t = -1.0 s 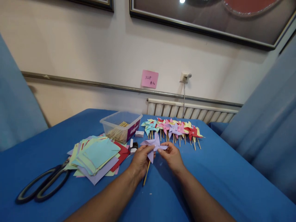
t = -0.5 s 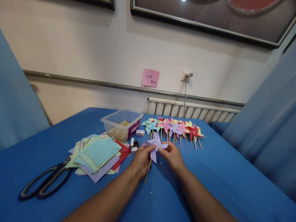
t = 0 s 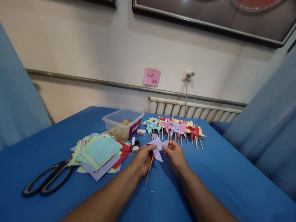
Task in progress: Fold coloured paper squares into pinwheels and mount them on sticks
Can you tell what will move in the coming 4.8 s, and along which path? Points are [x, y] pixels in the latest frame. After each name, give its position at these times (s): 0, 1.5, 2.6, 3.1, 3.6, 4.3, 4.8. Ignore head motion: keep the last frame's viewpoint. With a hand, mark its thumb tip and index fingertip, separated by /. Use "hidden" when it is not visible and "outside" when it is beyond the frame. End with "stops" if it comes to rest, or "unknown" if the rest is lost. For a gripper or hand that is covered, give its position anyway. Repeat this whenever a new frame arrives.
lavender paper pinwheel on a stick: [156, 148] [154, 145] [150, 142] stops
left hand: [159, 146]/[157, 145] [155, 142]/[151, 144] [152, 139]/[148, 140] [151, 138]/[148, 140] [149, 136]/[149, 139] [151, 138]/[149, 141] [151, 138]/[150, 142]
right hand: [162, 145]/[166, 146] [146, 166]/[149, 165] [147, 162]/[151, 162] [148, 161]/[151, 162] [149, 158]/[153, 161] [149, 156]/[152, 159] [148, 154]/[151, 158]

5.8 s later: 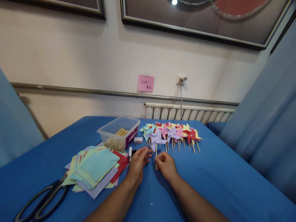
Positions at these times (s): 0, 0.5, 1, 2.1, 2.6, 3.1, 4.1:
lavender paper pinwheel on a stick: [156, 141] [160, 131] stops
light blue paper square: [99, 163] [99, 163] [99, 163] [99, 163] [99, 163] [99, 163] [99, 151]
left hand: [149, 149]/[148, 149] [152, 154]/[151, 153] [155, 157]/[154, 156] unknown
right hand: [154, 156]/[157, 161] [159, 145]/[159, 148] [159, 146]/[160, 150] [149, 156]/[149, 158] [147, 161]/[148, 162] [147, 163]/[147, 164] [146, 160]/[147, 163]

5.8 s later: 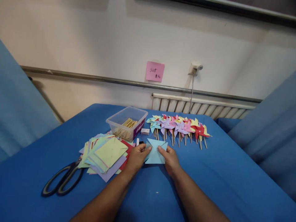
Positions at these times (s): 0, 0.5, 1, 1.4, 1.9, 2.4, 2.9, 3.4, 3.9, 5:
light blue paper square: [156, 152] [158, 151] [157, 147] [153, 148] [157, 145] [159, 147] [153, 144] [151, 148] [153, 152] [149, 148]
left hand: [153, 148]/[152, 149] [154, 146]/[150, 152] [153, 148]/[151, 148] [149, 144]/[147, 148] [154, 147]/[155, 144] [160, 154]/[161, 148] [151, 146]/[152, 148] [149, 144]/[149, 145] [153, 150]/[153, 149] [152, 146]/[153, 147]
right hand: [158, 148]/[156, 146] [160, 146]/[159, 144] [161, 145]/[160, 144] [159, 147]/[156, 149] [164, 145]/[163, 145] [163, 146]/[161, 145] [155, 150]/[158, 152] [154, 153]/[154, 153] [158, 152]/[159, 151] [156, 153]/[156, 156]

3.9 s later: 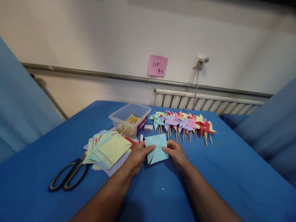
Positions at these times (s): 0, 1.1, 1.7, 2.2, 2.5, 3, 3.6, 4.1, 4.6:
light blue paper square: [157, 148] [153, 144] [155, 144] [155, 144] [155, 144] [159, 153] [163, 145] [156, 145] [154, 143]
left hand: [157, 146]/[157, 145] [156, 142]/[157, 142] [159, 147]/[158, 145] [160, 147]/[159, 145] [159, 146]/[159, 146] [160, 155]/[160, 153] [160, 147]/[159, 148] [157, 145]/[158, 147] [155, 144]/[156, 147]
right hand: [163, 148]/[163, 147] [160, 149]/[160, 152] [161, 148]/[162, 153] [160, 148]/[163, 154] [159, 148]/[162, 155] [160, 151]/[162, 145] [165, 144]/[167, 142] [164, 148]/[167, 138] [158, 154]/[157, 151]

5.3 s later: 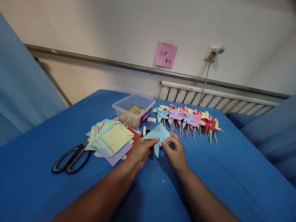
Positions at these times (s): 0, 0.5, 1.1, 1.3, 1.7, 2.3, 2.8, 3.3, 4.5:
light blue paper square: [158, 137] [158, 137] [158, 137] [158, 137] [158, 137] [165, 142] [167, 140] [156, 133] [161, 138]
left hand: [161, 139]/[159, 143] [161, 139]/[159, 144] [162, 140]/[160, 144] [162, 140]/[160, 145] [162, 139]/[161, 138] [164, 143]/[160, 135] [166, 142]/[165, 142] [155, 134]/[156, 133] [161, 139]/[161, 141]
right hand: [164, 143]/[164, 145] [164, 143]/[164, 146] [164, 142]/[165, 146] [163, 142]/[164, 146] [166, 140]/[167, 136] [164, 140]/[166, 136] [167, 138]/[170, 135] [164, 145]/[170, 131] [165, 143]/[167, 147]

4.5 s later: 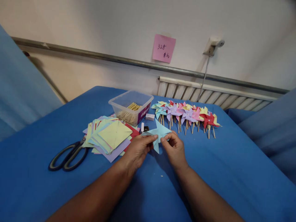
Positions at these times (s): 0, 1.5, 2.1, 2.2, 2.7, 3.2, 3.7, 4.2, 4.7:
light blue paper square: [158, 134] [159, 134] [162, 147] [162, 145] [166, 137] [158, 135] [155, 133] [158, 135] [158, 135]
left hand: [159, 136]/[158, 137] [159, 136]/[158, 139] [162, 147]/[160, 142] [162, 144]/[160, 138] [164, 139]/[162, 139] [158, 135]/[156, 136] [154, 132]/[152, 134] [159, 136]/[155, 139] [160, 137]/[157, 140]
right hand: [163, 139]/[165, 143] [162, 138]/[164, 140] [160, 144]/[161, 138] [160, 142]/[162, 136] [167, 134]/[171, 132] [165, 138]/[170, 127] [158, 145]/[158, 141] [162, 138]/[164, 142] [162, 138]/[163, 142]

